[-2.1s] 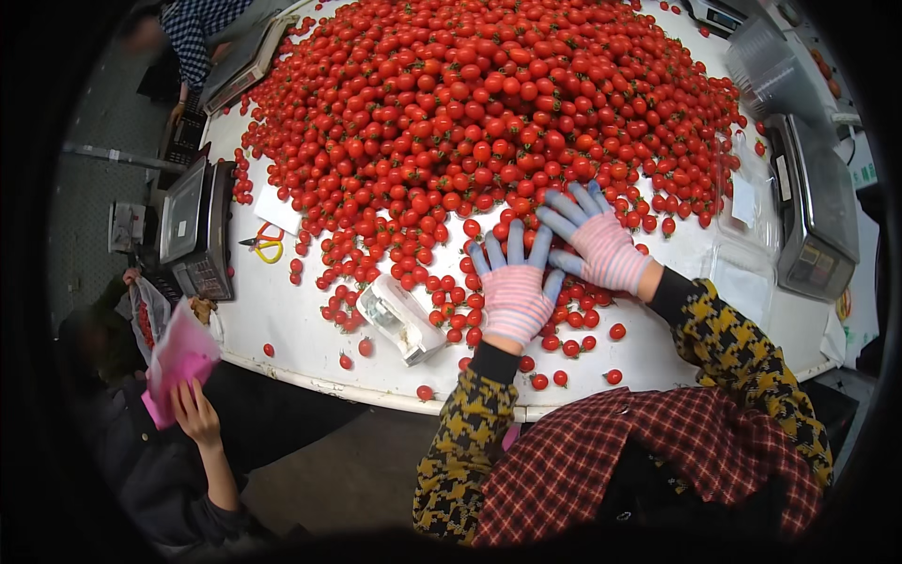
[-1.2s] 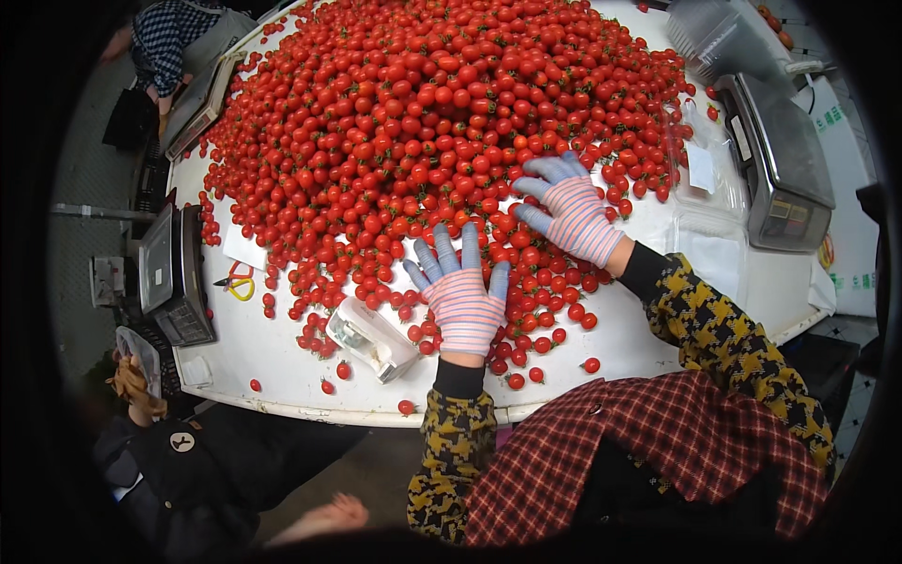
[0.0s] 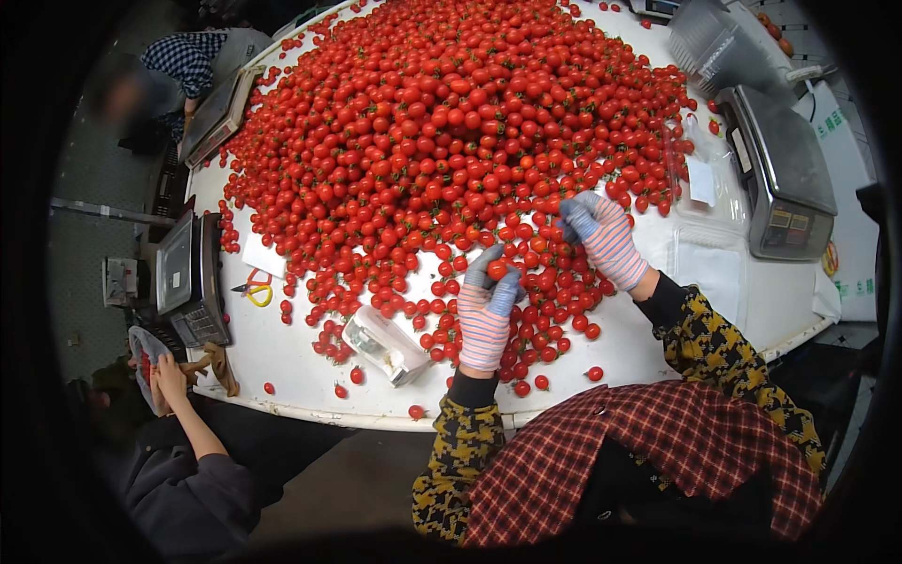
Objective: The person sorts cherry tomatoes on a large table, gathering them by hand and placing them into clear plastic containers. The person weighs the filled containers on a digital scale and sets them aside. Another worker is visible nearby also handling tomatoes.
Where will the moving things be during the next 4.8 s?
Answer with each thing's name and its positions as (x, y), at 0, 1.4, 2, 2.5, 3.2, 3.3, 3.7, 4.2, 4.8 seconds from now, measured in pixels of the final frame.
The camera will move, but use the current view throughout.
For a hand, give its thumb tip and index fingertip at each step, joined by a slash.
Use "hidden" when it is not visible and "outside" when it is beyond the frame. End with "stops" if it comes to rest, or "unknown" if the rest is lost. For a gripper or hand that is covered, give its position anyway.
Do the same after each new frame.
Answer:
left hand: (513, 274)/(498, 246) (516, 240)/(508, 217) (512, 327)/(482, 289) (536, 365)/(508, 321) (547, 356)/(522, 308) (542, 365)/(516, 318) (531, 332)/(505, 288) (526, 332)/(497, 293) (474, 326)/(509, 307)
right hand: (562, 207)/(558, 214) (550, 184)/(561, 160) (536, 265)/(540, 210) (529, 228)/(534, 180) (566, 364)/(549, 326) (564, 355)/(549, 315) (558, 326)/(544, 282) (539, 297)/(527, 261) (560, 250)/(567, 223)

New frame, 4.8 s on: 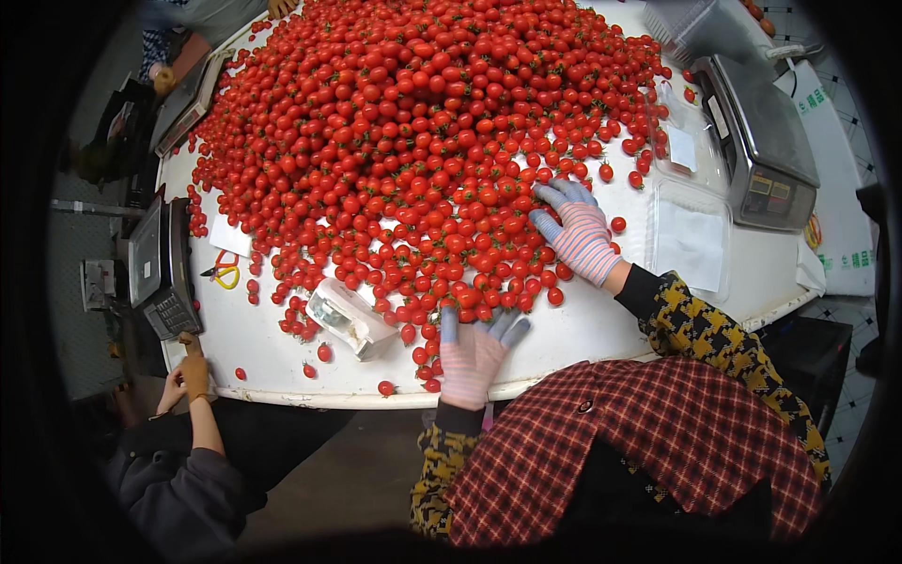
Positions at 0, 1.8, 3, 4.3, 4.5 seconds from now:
left hand: (443, 303)/(481, 282) (451, 405)/(446, 388) (508, 301)/(503, 262) (479, 360)/(460, 336) (454, 354)/(460, 334)
right hand: (534, 219)/(541, 190) (519, 354)/(496, 333) (589, 335)/(579, 319) (589, 246)/(597, 212) (562, 243)/(565, 217)

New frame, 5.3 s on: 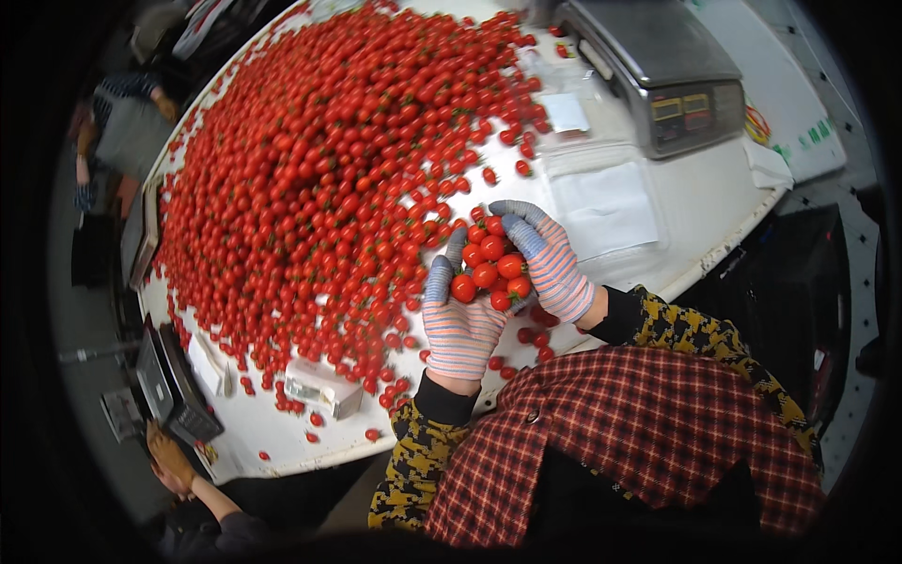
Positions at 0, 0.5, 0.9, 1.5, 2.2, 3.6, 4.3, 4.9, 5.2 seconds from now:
handful of cherry tomatoes: (489, 264) (601, 210) (596, 204) (596, 204) (596, 204) (596, 204) (596, 204) hidden hidden
handful of cherry tomatoes: hidden hidden hidden hidden hidden (450, 320) (486, 280) (593, 217) (593, 217)
left hand: (436, 258)/(464, 229) (555, 197)/(571, 199) (480, 339)/(461, 289) (455, 293)/(441, 258) (443, 356)/(430, 332) (415, 373)/(439, 347) (441, 272)/(480, 248) (525, 320)/(504, 275) (493, 345)/(488, 310)
right hand: (507, 222)/(490, 210) (641, 192)/(622, 177) (578, 343)/(562, 311) (467, 283)/(450, 241) (609, 286)/(607, 256) (456, 271)/(446, 244) (491, 248)/(480, 239) (612, 304)/(598, 289) (550, 346)/(521, 328)

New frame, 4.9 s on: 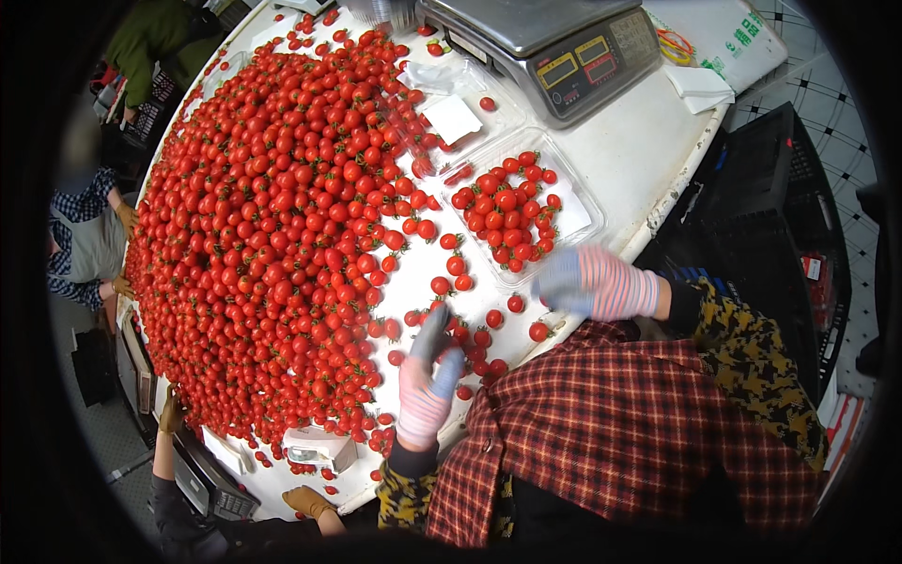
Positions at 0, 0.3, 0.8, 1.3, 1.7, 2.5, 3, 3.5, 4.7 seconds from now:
left hand: (464, 351)/(435, 307) (458, 369)/(441, 338) (400, 333)/(361, 311) (399, 425)/(392, 409) (297, 326)/(274, 319) (445, 478)/(434, 469) (487, 451)/(484, 439) (275, 335)/(260, 338) (288, 325)/(272, 328)
right hand: (553, 305)/(532, 293) (515, 352)/(480, 343) (405, 329)/(381, 299) (398, 289)/(390, 260) (418, 320)/(402, 294) (400, 314)/(376, 306) (406, 327)/(385, 316) unknown

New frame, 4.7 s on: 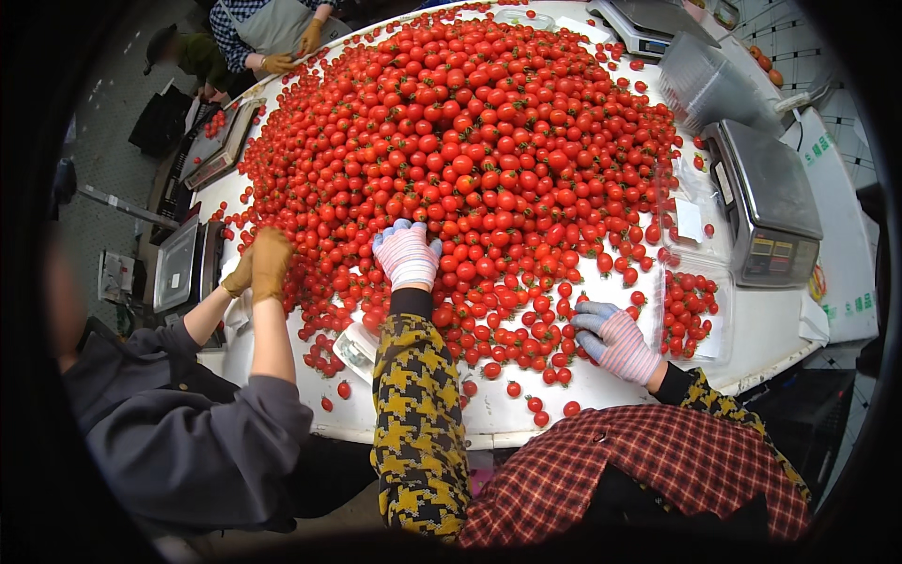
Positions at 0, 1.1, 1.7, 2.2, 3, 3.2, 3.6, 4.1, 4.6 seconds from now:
left hand: (436, 244)/(419, 234) (471, 434)/(475, 432) (436, 284)/(426, 261) (459, 497)/(455, 492) (482, 345)/(471, 309) (462, 376)/(444, 344) (477, 389)/(456, 356) (472, 381)/(460, 356) (520, 317)/(520, 285)
right hand: (580, 338)/(575, 321) (517, 289)/(499, 272) (522, 329)/(514, 310) (534, 292)/(524, 269) (531, 346)/(511, 311) (547, 366)/(523, 327) (527, 143)/(523, 133) (503, 97)/(503, 86) (508, 88)/(489, 81)

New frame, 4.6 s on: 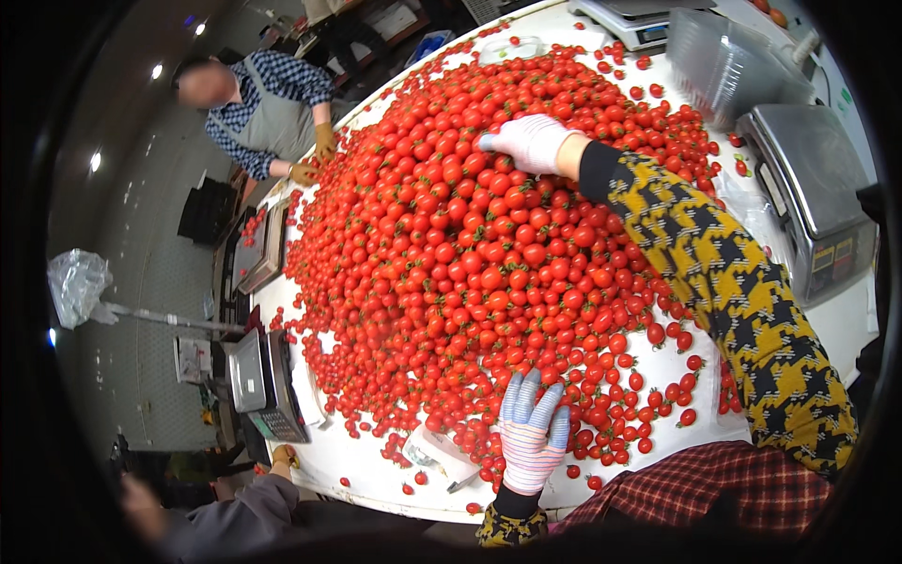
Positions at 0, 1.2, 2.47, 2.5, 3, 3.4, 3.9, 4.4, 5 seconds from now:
few cherry tomatoes: hidden (532, 432) (520, 491) (520, 493) (526, 554) hidden hidden hidden hidden
left hand: (564, 410)/(558, 384) (496, 405)/(516, 384) (493, 481)/(510, 466) (494, 482)/(511, 467) (516, 546)/(524, 540) (547, 543)/(544, 540) (577, 460)/(559, 432) (581, 394)/(566, 371) (553, 477)/(530, 449)
right hand: (510, 152)/(488, 149) (535, 444)/(498, 421) (604, 343)/(599, 309) (605, 321)/(601, 283) (592, 389)/(581, 357) (588, 382)/(583, 344) (635, 459)/(619, 429) (570, 369)/(561, 331) (646, 431)/(637, 396)

